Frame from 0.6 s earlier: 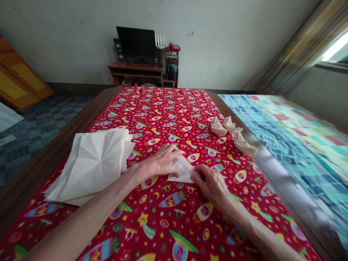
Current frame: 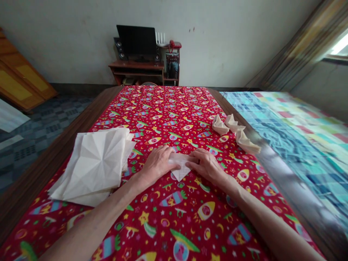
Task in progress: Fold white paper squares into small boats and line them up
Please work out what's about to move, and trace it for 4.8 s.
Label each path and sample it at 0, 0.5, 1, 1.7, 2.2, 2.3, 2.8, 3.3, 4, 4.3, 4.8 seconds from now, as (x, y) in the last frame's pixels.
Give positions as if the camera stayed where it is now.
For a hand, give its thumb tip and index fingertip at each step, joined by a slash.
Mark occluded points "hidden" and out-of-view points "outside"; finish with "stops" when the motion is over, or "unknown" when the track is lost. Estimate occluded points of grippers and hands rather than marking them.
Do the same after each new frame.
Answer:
left hand: (178, 166)/(173, 156) (170, 159)/(172, 162) (165, 171)/(175, 165) (173, 180)/(178, 167) (172, 163)/(173, 158) (174, 164)/(174, 152) (171, 164)/(169, 163) (166, 160)/(169, 162) (163, 161)/(161, 166) (164, 159)/(159, 164) (170, 167)/(180, 162)
right hand: (188, 163)/(192, 163) (192, 162)/(191, 166) (194, 172)/(189, 171) (196, 184)/(189, 167) (189, 166)/(194, 167) (189, 164)/(193, 161) (191, 165)/(190, 153) (191, 164)/(190, 166) (193, 165)/(192, 168) (192, 164)/(196, 169) (193, 165)/(194, 166)

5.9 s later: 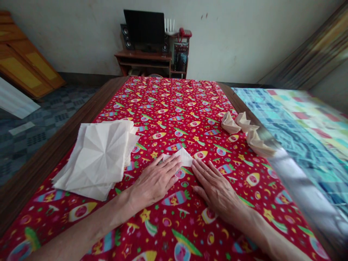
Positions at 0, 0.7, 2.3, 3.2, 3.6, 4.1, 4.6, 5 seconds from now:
folded white paper sheet: (182, 157) (178, 158) (178, 150) (182, 161) stops
left hand: (177, 178)/(184, 165) (168, 161)/(172, 157) unknown
right hand: (195, 186)/(190, 166) (184, 166)/(185, 166) (183, 156)/(182, 153) (193, 163)/(190, 162) (191, 166)/(189, 164) (190, 168)/(189, 171) (192, 168)/(187, 165) (190, 163)/(190, 167)

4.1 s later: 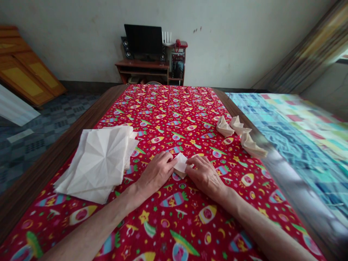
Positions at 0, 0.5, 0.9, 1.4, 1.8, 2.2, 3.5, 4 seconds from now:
left hand: (175, 165)/(178, 163) (176, 170)/(178, 169) (174, 165)/(173, 168) (172, 163)/(169, 166) (172, 163)/(169, 165) (178, 170)/(185, 163) (177, 178)/(185, 166) (171, 177)/(178, 165)
right hand: (187, 171)/(187, 174) (189, 170)/(184, 167) (187, 165)/(187, 169) (187, 162)/(188, 166) (186, 161)/(190, 166) (186, 161)/(190, 166) (186, 163)/(185, 162) (201, 179)/(187, 167)

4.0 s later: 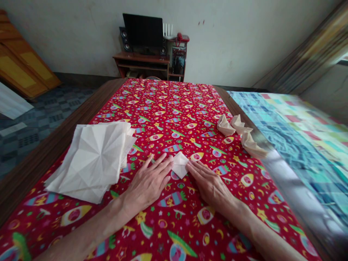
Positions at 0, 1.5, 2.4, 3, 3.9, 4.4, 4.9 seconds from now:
folded white paper sheet: (180, 165) (175, 166) (173, 166) (172, 164) (172, 161) (174, 160) (175, 160)
left hand: (169, 176)/(176, 164) (170, 161)/(176, 149) (163, 172)/(172, 167) (164, 173)/(169, 170) (163, 162)/(161, 167) (165, 165)/(173, 155) (171, 179)/(178, 163)
right hand: (200, 179)/(186, 166) (184, 166)/(182, 164) (184, 180)/(174, 179) (178, 180)/(174, 172) (178, 161)/(184, 165) stops

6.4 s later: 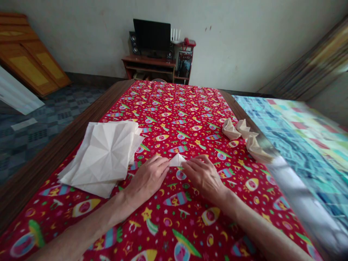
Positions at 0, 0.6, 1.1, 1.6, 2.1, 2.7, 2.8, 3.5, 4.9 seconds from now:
folded white paper sheet: (178, 161) (176, 160) (177, 153) (180, 158) (181, 162) (181, 165) (181, 165) (178, 163) (179, 170)
left hand: (168, 167)/(172, 165) (173, 163)/(174, 159) (178, 157)/(177, 149) (178, 157)/(179, 147) (177, 158)/(181, 153) (177, 168)/(183, 162) (178, 167)/(183, 159) (177, 163)/(180, 162) (173, 174)/(177, 174)
right hand: (186, 170)/(182, 167) (182, 165)/(181, 162) (182, 159)/(184, 162) (185, 160)/(186, 162) (186, 160)/(185, 162) (188, 170)/(183, 164) (189, 168)/(184, 164) (184, 167)/(182, 168) (187, 175)/(183, 173)

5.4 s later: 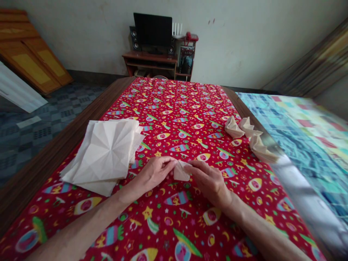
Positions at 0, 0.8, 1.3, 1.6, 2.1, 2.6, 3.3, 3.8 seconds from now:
folded white paper sheet: (182, 171) (183, 172) (184, 164) stops
left hand: (177, 161)/(178, 168) (178, 161)/(177, 169) (172, 159)/(177, 154) (179, 170)/(183, 167) (178, 170)/(178, 174) (177, 163)/(174, 166) (179, 164)/(173, 164) (176, 165)/(171, 163)
right hand: (196, 172)/(185, 168) (194, 171)/(185, 171) (195, 164)/(188, 162) (193, 167)/(187, 164) (192, 170)/(188, 169) (189, 164)/(191, 169) (187, 164)/(192, 166) (189, 165)/(195, 167)

